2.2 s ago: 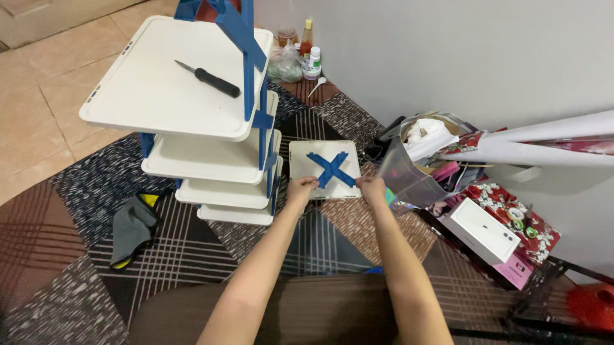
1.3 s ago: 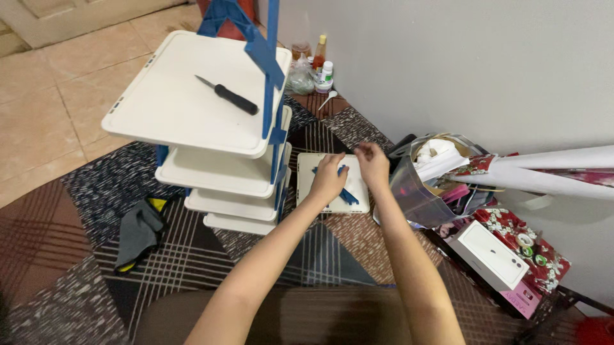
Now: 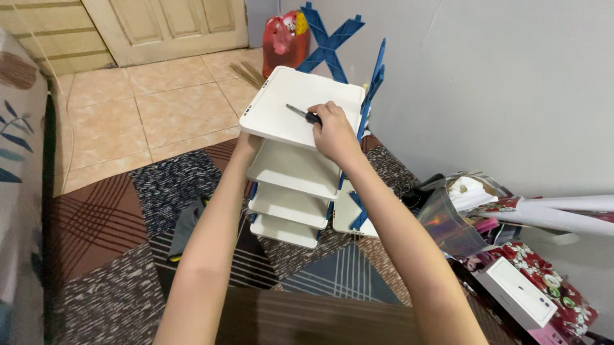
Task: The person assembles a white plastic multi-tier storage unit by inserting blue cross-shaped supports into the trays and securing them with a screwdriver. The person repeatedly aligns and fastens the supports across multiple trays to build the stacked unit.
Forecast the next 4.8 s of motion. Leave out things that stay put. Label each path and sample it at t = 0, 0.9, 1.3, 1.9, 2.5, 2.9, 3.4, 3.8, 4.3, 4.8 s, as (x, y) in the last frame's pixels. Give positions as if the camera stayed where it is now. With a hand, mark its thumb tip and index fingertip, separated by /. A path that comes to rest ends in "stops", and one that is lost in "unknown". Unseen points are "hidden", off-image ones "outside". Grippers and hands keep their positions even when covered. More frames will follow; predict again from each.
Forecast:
black-handled screwdriver: (309, 116) (317, 115) (288, 77) (280, 91) (284, 96) (296, 103) (288, 113) (284, 112) (274, 109) (281, 108)
white multi-tier rack with blue supports: (302, 153) (306, 176) (312, 174) (312, 174) (312, 174) (310, 174) (315, 179) stops
left hand: (263, 123)/(266, 118) (243, 172)/(225, 149) (237, 73)/(235, 62) (266, 78)/(273, 83) (246, 71)/(244, 67) (244, 87)/(250, 88) (248, 95)/(252, 93) (245, 96)/(251, 94) (248, 92)/(255, 98) (256, 93)/(254, 100)
right hand: (319, 124)/(312, 110) (316, 122)/(321, 119) (287, 86)/(288, 79) (281, 101)/(284, 94) (281, 99)/(278, 86) (290, 111)/(284, 97) (280, 116)/(271, 107) (276, 113)/(270, 106) (269, 109)/(267, 105) (270, 110)/(267, 106)

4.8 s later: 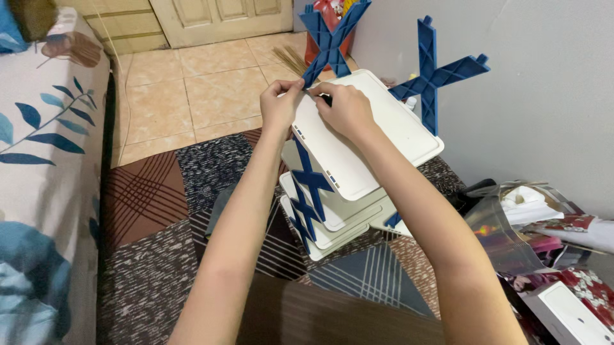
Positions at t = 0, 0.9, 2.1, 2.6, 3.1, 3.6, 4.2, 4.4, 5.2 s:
black-handled screwdriver: (322, 97) hidden hidden hidden hidden (314, 88) (320, 85) (310, 90) (312, 92)
left hand: (301, 80)/(299, 88) (300, 79)/(294, 89) (295, 78)/(292, 89) (299, 79)/(296, 90) (296, 80)/(294, 91) (294, 79)/(291, 88) (292, 79)/(290, 87) (291, 81)/(292, 82) (307, 112)/(291, 88)
right hand: (315, 99)/(312, 94) (306, 85)/(313, 72) (304, 85)/(308, 82) (309, 83)/(315, 72) (312, 84)/(313, 78) (310, 95)/(309, 89) (310, 94)/(309, 87) (311, 102)/(310, 94) (315, 102)/(313, 93)

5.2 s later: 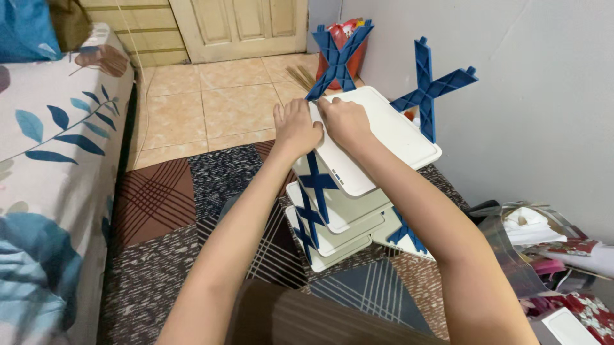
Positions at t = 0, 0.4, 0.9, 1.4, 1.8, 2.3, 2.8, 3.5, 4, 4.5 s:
black-handled screwdriver: (320, 104) (324, 106) (321, 107) (327, 103) (326, 104) (324, 105) (326, 100) (337, 102) (338, 99) (339, 97)
white multi-tier rack with blue supports: (355, 179) (356, 177) (359, 177) (360, 178) (362, 180) (360, 181) (358, 181) (363, 180) (363, 180) (368, 179)
left hand: (315, 123)/(301, 100) (314, 120)/(300, 95) (318, 120)/(303, 96) (318, 122)/(302, 94) (316, 119)/(304, 93) (317, 121)/(305, 96) (315, 121)/(304, 95) (324, 120)/(310, 94) stops
right hand: (323, 114)/(322, 106) (319, 109)/(318, 104) (319, 115)/(319, 105) (319, 108)/(320, 103) (318, 109)/(320, 103) (321, 111)/(323, 106) (316, 101)/(319, 102) (324, 103)/(327, 101) (323, 108)/(321, 99) (326, 99)/(329, 100)

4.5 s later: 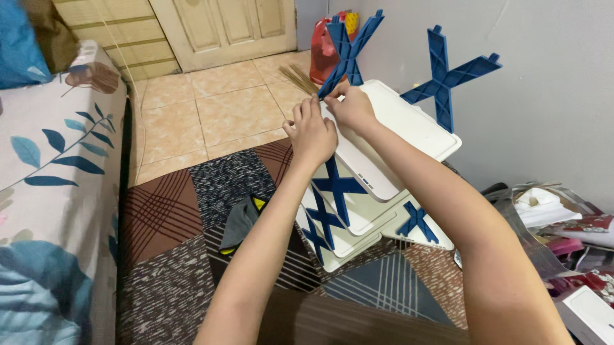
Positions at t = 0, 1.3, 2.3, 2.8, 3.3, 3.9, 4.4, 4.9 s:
black-handled screwdriver: (338, 97) (370, 101) (378, 104) (375, 103) (369, 104) (343, 120) (336, 103) hidden
left hand: (327, 122)/(313, 96) (321, 114)/(285, 100) (329, 83)/(327, 90) (329, 84)/(326, 89) (330, 114)/(302, 104) (315, 107)/(306, 98) (319, 111)/(302, 97) (320, 109)/(306, 91)
right hand: (325, 100)/(328, 101) (369, 113)/(373, 95) (376, 107)/(375, 99) (374, 107)/(374, 100) (366, 105)/(368, 99) (339, 124)/(336, 113) (336, 111)/(336, 105) (332, 113)/(331, 107)

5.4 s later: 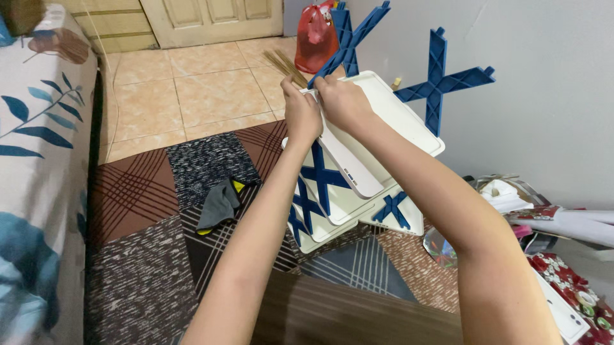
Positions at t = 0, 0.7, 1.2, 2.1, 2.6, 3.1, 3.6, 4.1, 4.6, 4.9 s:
black-handled screwdriver: hidden (318, 90) (321, 88) hidden hidden (329, 91) (381, 83) (371, 74) (363, 77) (361, 88)
left hand: (307, 93)/(290, 75) (299, 93)/(284, 73) (300, 93)/(308, 71) (302, 97)/(302, 67) (299, 97)/(307, 70) (305, 95)/(312, 70) (296, 93)/(304, 70) (297, 93)/(303, 70) (314, 75)/(307, 61) (317, 65)/(310, 72)
right hand: (321, 96)/(322, 90) (318, 98)/(322, 88) (322, 96)/(326, 89) (313, 73)/(313, 70) (318, 79)/(322, 69) (327, 98)/(324, 86) (378, 80)/(368, 84) (374, 73)/(374, 70) (362, 91)/(365, 75) (363, 95)/(365, 86)

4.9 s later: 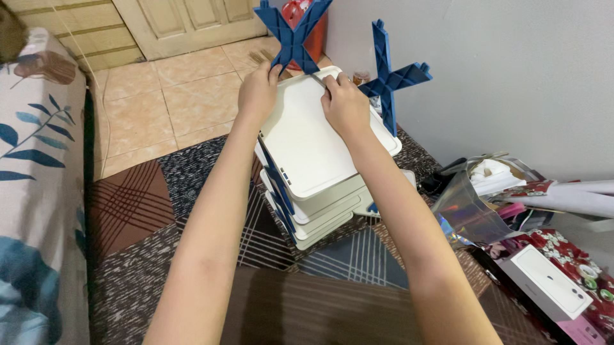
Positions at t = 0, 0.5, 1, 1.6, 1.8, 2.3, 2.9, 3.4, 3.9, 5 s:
left hand: (278, 66)/(273, 74) (279, 67)/(277, 67) (280, 68)/(277, 72) (278, 69)/(276, 72) (278, 69)/(274, 71) (278, 77)/(269, 78) (274, 83)/(266, 87) stops
right hand: (328, 92)/(328, 82) (327, 92)/(325, 79) (323, 85)/(323, 82) (324, 84)/(330, 83) (322, 83)/(328, 83) (319, 85)/(329, 82) (322, 81)/(328, 83) (325, 82)/(330, 80) (320, 80)/(325, 84) (320, 81)/(325, 85)

